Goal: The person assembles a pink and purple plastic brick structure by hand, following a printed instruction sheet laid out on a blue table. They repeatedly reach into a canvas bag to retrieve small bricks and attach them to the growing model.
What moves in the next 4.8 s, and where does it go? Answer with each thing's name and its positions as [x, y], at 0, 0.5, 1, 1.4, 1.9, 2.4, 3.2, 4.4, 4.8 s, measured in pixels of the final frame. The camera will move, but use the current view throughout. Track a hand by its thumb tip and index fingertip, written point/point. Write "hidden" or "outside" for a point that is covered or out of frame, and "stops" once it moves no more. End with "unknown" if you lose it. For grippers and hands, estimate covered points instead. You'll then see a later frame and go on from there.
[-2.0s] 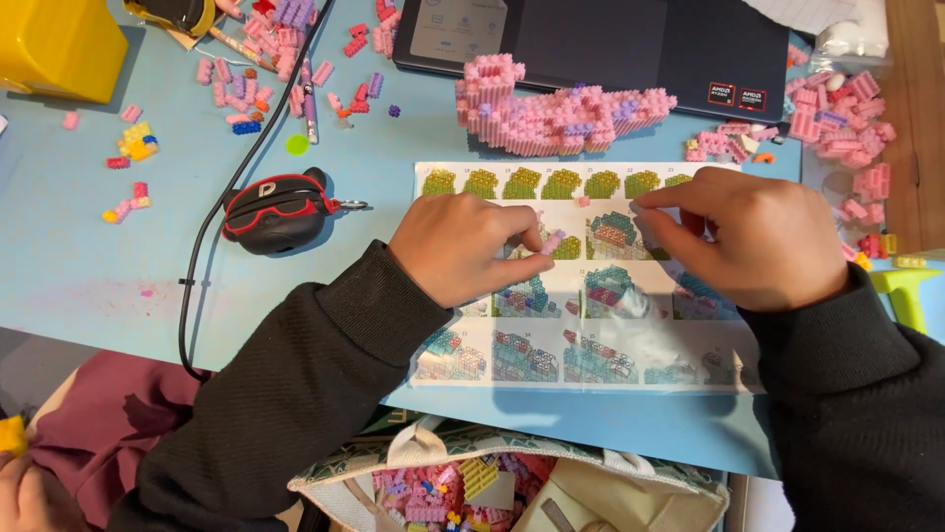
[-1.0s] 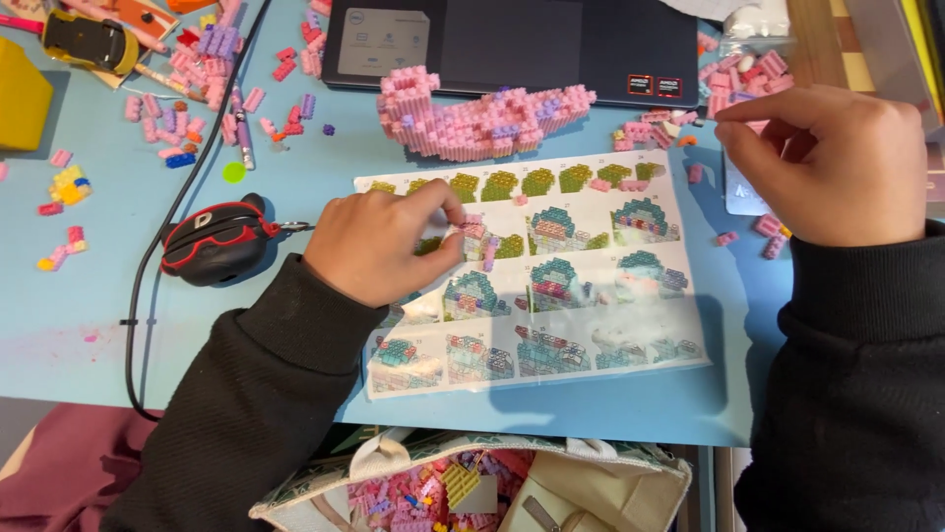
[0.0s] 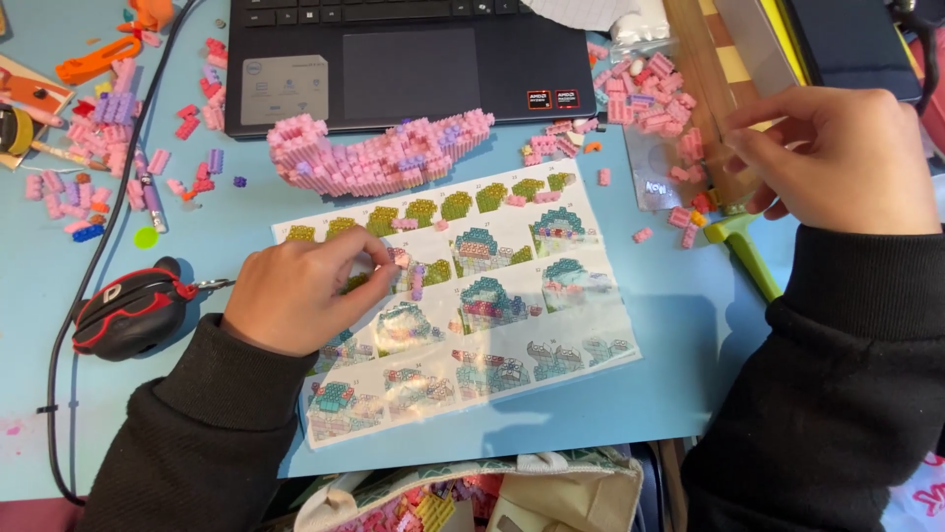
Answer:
canvas bag of bricks: [480, 499] [480, 499] [480, 499] [480, 499] [480, 499] [480, 499] outside outside outside
printed instruction sheet: [455, 299] [461, 295] [481, 293] stops
left hand: [386, 266]/[377, 266] [400, 285]/[390, 289] [426, 314]/[408, 314] [404, 296]/[391, 304] [222, 509]/[231, 494] outside outside outside outside
right hand: [747, 136]/[731, 147] [621, 160]/[619, 159] [550, 194]/[546, 183] [528, 206]/[529, 196] [588, 202]/[582, 193] [581, 308]/[571, 249] outside [396, 484]/[399, 465] [365, 500]/[355, 501]

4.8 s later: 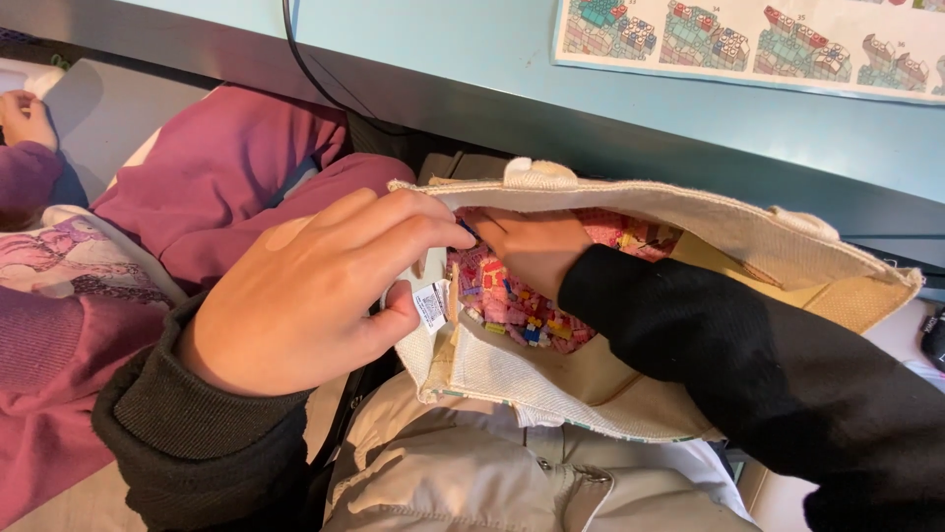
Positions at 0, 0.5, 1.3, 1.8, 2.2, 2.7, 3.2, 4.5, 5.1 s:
canvas bag of bricks: [620, 307] [621, 307] [625, 303] [625, 304] [621, 307] [584, 312] stops
left hand: [389, 282]/[457, 238] [393, 281]/[457, 240] [424, 335]/[478, 217] [423, 337]/[476, 213] [427, 338]/[475, 216] [307, 366]/[285, 203] outside outside outside
right hand: [504, 243]/[491, 243] [464, 212]/[468, 227] [528, 282]/[514, 266] [512, 260]/[483, 240] [489, 236]/[497, 249] [491, 265]/[494, 266] outside/[813, 8] outside outside

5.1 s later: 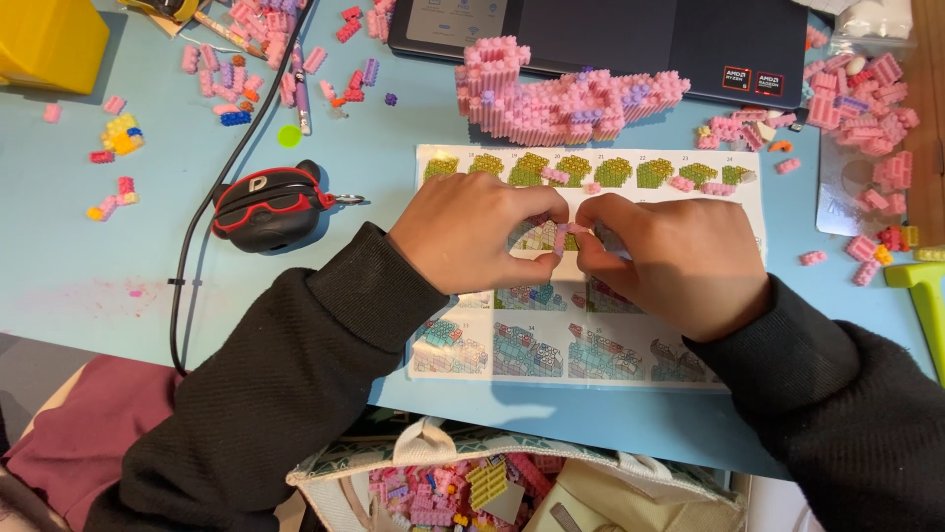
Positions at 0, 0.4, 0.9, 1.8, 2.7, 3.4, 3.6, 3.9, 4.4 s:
left hand: [549, 253]/[553, 225] [546, 254]/[552, 237] [552, 253]/[544, 244] [547, 258]/[546, 214] [542, 255]/[539, 220] [550, 249]/[537, 222] [551, 249]/[538, 221] [554, 253]/[541, 222] [552, 251]/[539, 229]
right hand: [589, 233]/[595, 219] [587, 229]/[620, 241] [591, 253]/[570, 227] [616, 246]/[612, 212] [596, 265]/[589, 251] [583, 262]/[578, 240] [581, 261]/[575, 242] [586, 262]/[572, 239] [585, 248]/[579, 251]

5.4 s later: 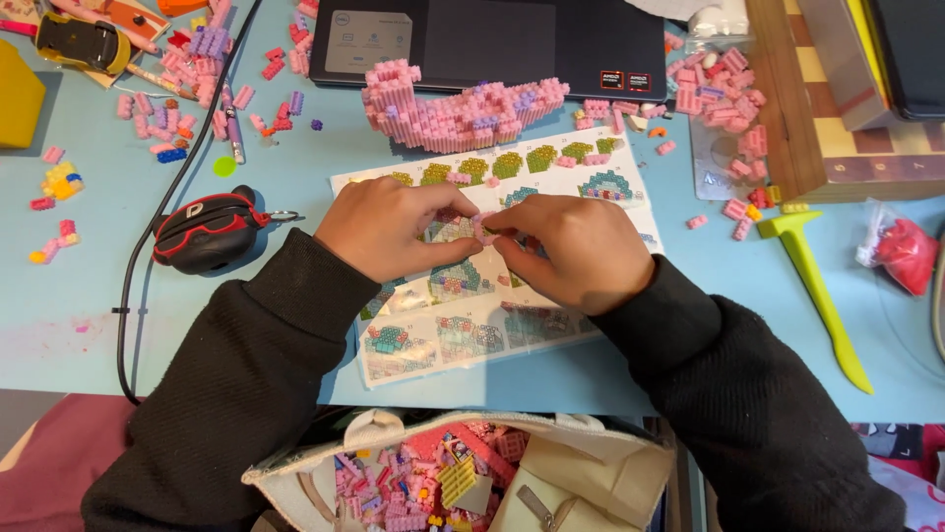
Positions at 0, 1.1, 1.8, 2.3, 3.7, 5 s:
canvas bag of bricks: [461, 473] [461, 473] [503, 495] [495, 489] [479, 466] [479, 466]
left hand: [474, 240]/[467, 217] outside/[357, 503] outside outside/[280, 522] outside [432, 251]/[445, 166]
right hand: [502, 235]/[498, 227] [596, 309]/[596, 275] [477, 500]/[478, 488] [430, 353]/[403, 351] outside [536, 212]/[543, 213]

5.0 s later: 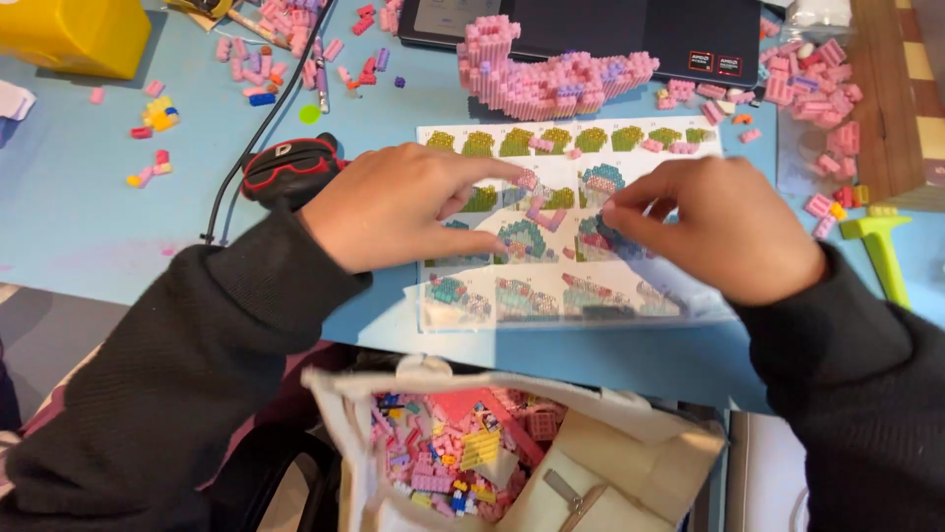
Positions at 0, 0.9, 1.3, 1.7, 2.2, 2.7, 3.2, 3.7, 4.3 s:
small pink and purple brick assembly: [545, 214] [541, 220] [540, 208] [557, 175] [574, 173] [567, 164] stops
small pink brick: [555, 220] [556, 243] [553, 230] [568, 201] hidden hidden hidden hidden hidden
small pink brick: hidden [578, 193] [554, 192] [564, 165] hidden hidden hidden hidden hidden
left hand: [503, 241]/[525, 159] [538, 240]/[530, 204] [533, 224]/[539, 191] [556, 192]/[558, 148] [561, 177]/[571, 165] [563, 180]/[572, 154] stops
right hand: [608, 213]/[612, 215] [584, 208]/[575, 180] [572, 210]/[565, 193] [585, 188]/[589, 173] [587, 204]/[583, 182] [588, 187]/[587, 172] [592, 183]/[591, 168] [588, 183]/[590, 175] [586, 185]/[589, 177]

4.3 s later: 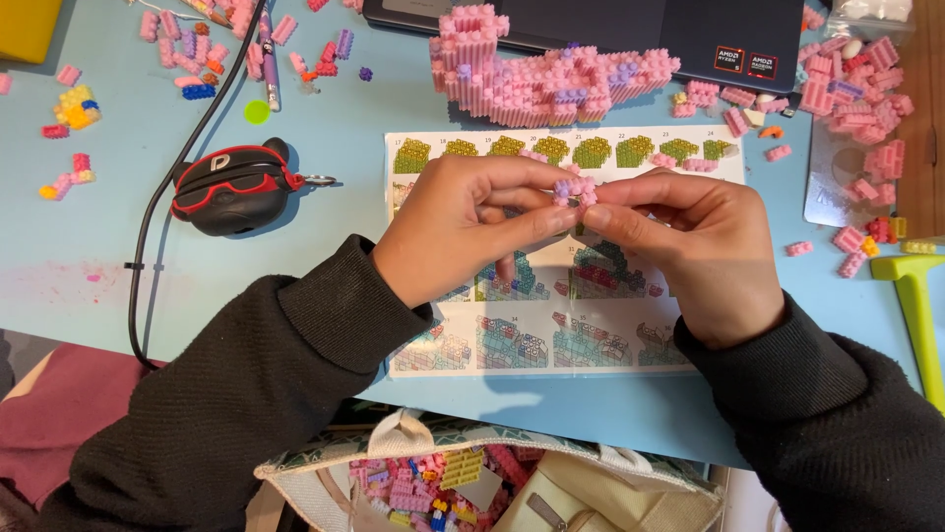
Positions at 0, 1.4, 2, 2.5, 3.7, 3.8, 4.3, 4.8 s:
large pink and purple brick model: [549, 80] [549, 80] [549, 80] [549, 80] [540, 84] [543, 84] [550, 95] [534, 99]
small pink and purple brick assembly: [576, 192] [583, 204] [543, 33] outside [583, 83] [602, 38] [525, 30] [504, 33]
left hand: [571, 217]/[586, 186] [567, 220]/[565, 178] [422, 43]/[396, 32] [419, 15]/outside [461, 90]/[450, 27] [468, 88]/[457, 22] [487, 106]/[479, 33] [486, 106]/outside
right hand: [593, 211]/[597, 201] [599, 227]/[577, 172] [542, 78]/[554, 2] [575, 27]/outside [589, 101]/[584, 88] [614, 55]/[610, 34] [542, 57]/outside [523, 59]/outside

